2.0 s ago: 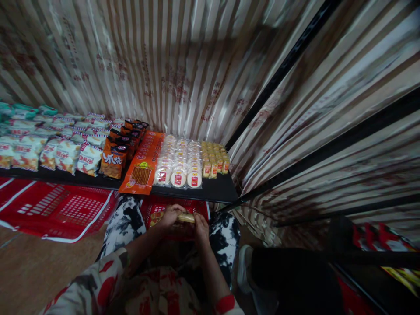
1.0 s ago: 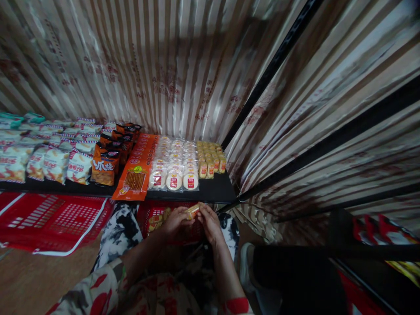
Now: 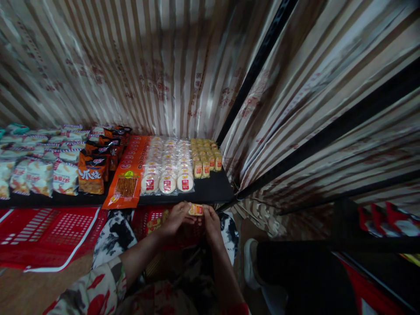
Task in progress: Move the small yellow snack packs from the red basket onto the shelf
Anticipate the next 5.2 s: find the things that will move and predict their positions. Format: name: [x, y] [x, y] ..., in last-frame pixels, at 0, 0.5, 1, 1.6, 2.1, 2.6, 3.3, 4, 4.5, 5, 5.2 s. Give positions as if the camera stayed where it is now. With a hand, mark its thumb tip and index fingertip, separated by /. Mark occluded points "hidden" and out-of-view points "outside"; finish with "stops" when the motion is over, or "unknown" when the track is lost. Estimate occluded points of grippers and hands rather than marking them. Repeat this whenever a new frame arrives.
small yellow snack pack: [196, 209] [199, 200] [205, 193] [211, 185] [216, 180] [218, 175] [217, 169] [215, 167] stops
left hand: [193, 203]/[193, 209] [203, 200]/[199, 202] [207, 192]/[203, 197] [210, 184]/[211, 186] [211, 185]/[214, 181] [215, 181]/[218, 176] [214, 176]/[215, 171] [212, 176]/[215, 172] [217, 179]/[219, 169] stops
right hand: [203, 205]/[200, 208] [208, 204]/[206, 201] [205, 202]/[208, 193] [211, 192]/[214, 185] [215, 187]/[218, 181] [216, 181]/[220, 176] [217, 175]/[219, 170] [215, 172]/[218, 168] [221, 173]/[220, 168] [219, 170]/[218, 165] [219, 170]/[218, 165]

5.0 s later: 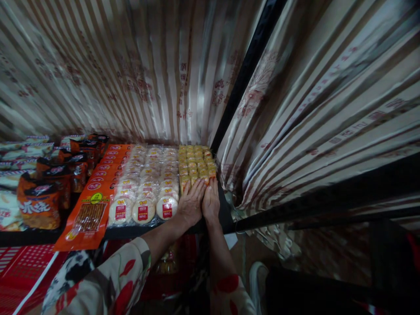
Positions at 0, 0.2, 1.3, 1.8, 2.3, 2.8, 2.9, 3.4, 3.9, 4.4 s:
left hand: [205, 202]/[206, 185] [206, 203]/[207, 186] [195, 172]/[195, 162] [196, 163]/[195, 155] [200, 157]/[199, 149] [200, 157]/[199, 149] [200, 156]/[199, 148] [210, 156]/[209, 150] [210, 154]/[208, 147] [199, 156]/[194, 148]
right hand: [211, 188]/[211, 179] [210, 188]/[211, 179] [200, 172]/[205, 163] [199, 171]/[206, 164] [194, 172]/[200, 163] [194, 173]/[204, 164] [195, 174]/[206, 165] stops

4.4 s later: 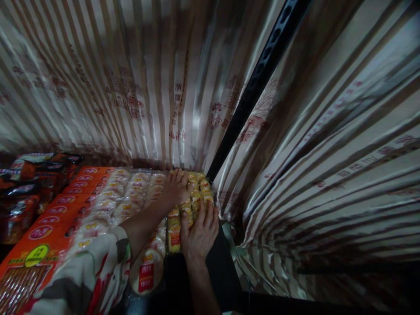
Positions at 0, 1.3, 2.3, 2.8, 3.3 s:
left hand: [192, 185]/[186, 173] [201, 193]/[199, 181] [207, 193]/[207, 183] [199, 203]/[199, 190] [203, 258]/[204, 225]
right hand: [186, 213]/[202, 201] [172, 232]/[200, 210] [174, 229]/[203, 210] [210, 213]/[220, 201] [215, 212]/[215, 199]

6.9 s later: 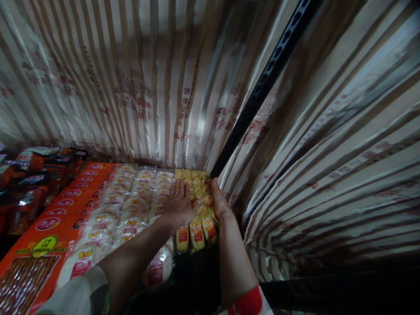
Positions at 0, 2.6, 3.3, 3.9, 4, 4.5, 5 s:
left hand: [198, 200]/[187, 185] [199, 200]/[186, 185] [198, 201]/[186, 185] [198, 201]/[186, 185] [197, 201]/[186, 185] [197, 201]/[186, 185] [202, 197]/[203, 191]
right hand: [214, 178]/[200, 178] [216, 178]/[209, 178] [222, 228]/[216, 211] [218, 227]/[216, 212] [217, 227]/[217, 213] [220, 222]/[223, 207] [218, 218]/[221, 203]

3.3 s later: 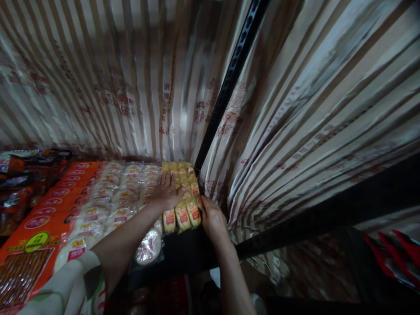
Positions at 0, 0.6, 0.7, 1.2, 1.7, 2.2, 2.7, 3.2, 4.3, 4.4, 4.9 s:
small yellow snack pack: [194, 213] [194, 213] [194, 213] [194, 213] [194, 213] [194, 213] [194, 213] [194, 213] [193, 215] [194, 215] [203, 202]
left hand: [184, 187]/[173, 175] [183, 187]/[173, 175] [183, 187]/[173, 175] [183, 187]/[173, 175] [186, 183]/[188, 178] [193, 190]/[201, 186] [192, 192]/[200, 188] [194, 204]/[201, 197] [195, 261]/[205, 245] [195, 261]/[204, 247] [193, 246]/[200, 235]
right hand: [205, 208]/[200, 195] [202, 207]/[200, 195] [201, 207]/[201, 196] [203, 203]/[206, 190] [201, 199]/[204, 187] [200, 198]/[201, 188] [201, 201]/[200, 191] [204, 205]/[202, 194] [193, 221]/[196, 209] [192, 222]/[195, 209] [203, 211]/[209, 197]

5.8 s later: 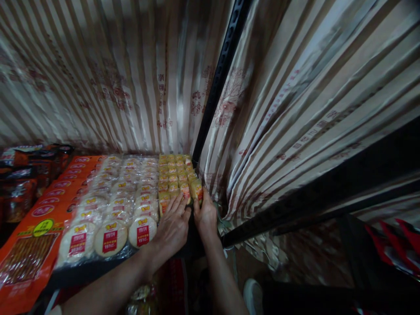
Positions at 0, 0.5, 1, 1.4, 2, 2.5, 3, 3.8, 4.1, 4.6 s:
small yellow snack pack: [175, 199] [180, 211] [183, 212] [189, 207] [191, 204] [189, 204] [190, 201] stops
small yellow snack pack: [164, 206] hidden hidden hidden hidden hidden hidden [165, 212] [168, 213] [178, 207]
left hand: [184, 219]/[191, 211] [175, 205]/[181, 193] [178, 208]/[188, 198] [184, 200]/[195, 193] [189, 195]/[193, 189] [188, 196]/[192, 190] [186, 196]/[192, 190] [162, 202]/[165, 196] [165, 203]/[165, 204] [173, 198]/[174, 200]
right hand: [199, 199]/[202, 187] [197, 199]/[202, 186] [198, 199]/[201, 187] [197, 199]/[201, 186] [197, 198]/[202, 186] [192, 199]/[201, 188] [188, 203]/[200, 187] stops

